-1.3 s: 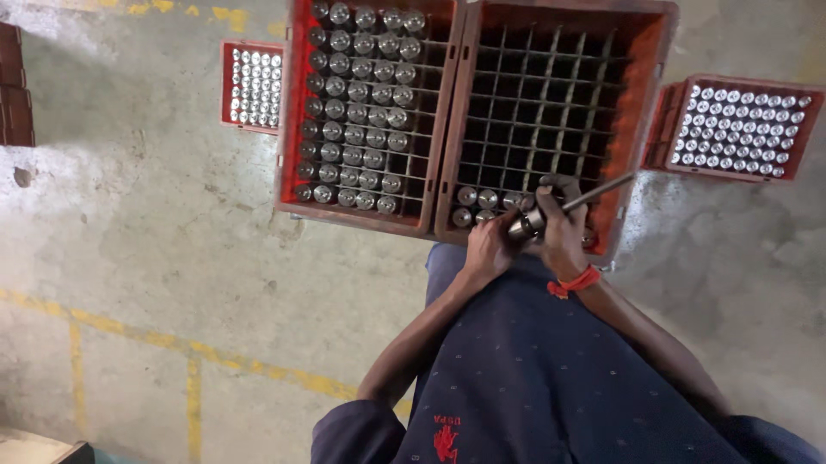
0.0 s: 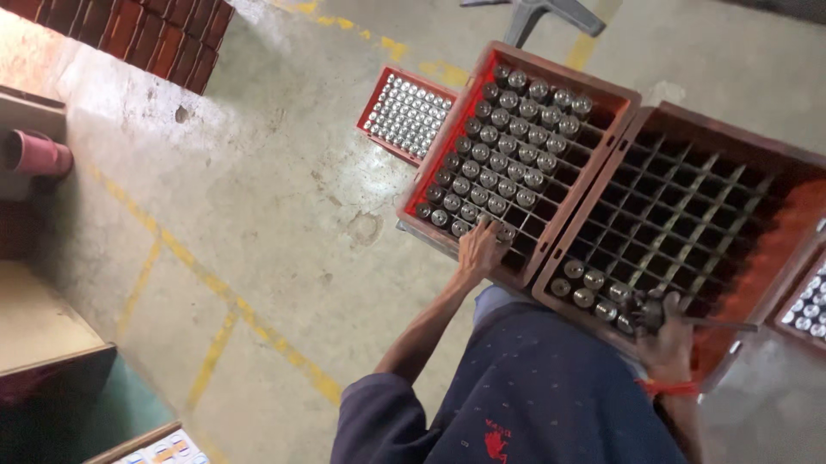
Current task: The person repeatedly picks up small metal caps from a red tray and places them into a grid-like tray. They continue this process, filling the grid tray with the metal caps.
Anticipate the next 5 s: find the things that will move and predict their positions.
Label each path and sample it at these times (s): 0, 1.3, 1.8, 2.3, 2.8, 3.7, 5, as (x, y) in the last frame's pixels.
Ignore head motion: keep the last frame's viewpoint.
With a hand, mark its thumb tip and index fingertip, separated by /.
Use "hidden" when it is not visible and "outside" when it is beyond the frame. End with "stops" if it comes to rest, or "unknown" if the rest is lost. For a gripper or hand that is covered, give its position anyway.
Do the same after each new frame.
metal chuck tool with long rod: (678, 318) (758, 357) (725, 380) (657, 346) (662, 326) (767, 406) (685, 333)
shiny metal cap: (506, 233) (661, 324) (676, 330) (676, 330) (676, 330) (676, 330) hidden
shiny metal cap: (492, 253) (492, 253) (492, 253) (482, 253) (592, 326) hidden hidden
shiny metal cap: (525, 197) (525, 197) (525, 197) (525, 197) (525, 197) (525, 197) (589, 277)
left hand: (508, 241)/(499, 228) (626, 339)/(649, 323) (492, 265)/(492, 243) (490, 262)/(486, 239) (599, 338)/(610, 316) (576, 292)/(586, 281) (601, 289)/(597, 273)
right hand: (673, 297)/(660, 298) (743, 333)/(750, 326) (741, 354)/(716, 356) (651, 320)/(641, 318) (652, 300)/(656, 298) (780, 385)/(763, 380) (661, 309)/(660, 305)

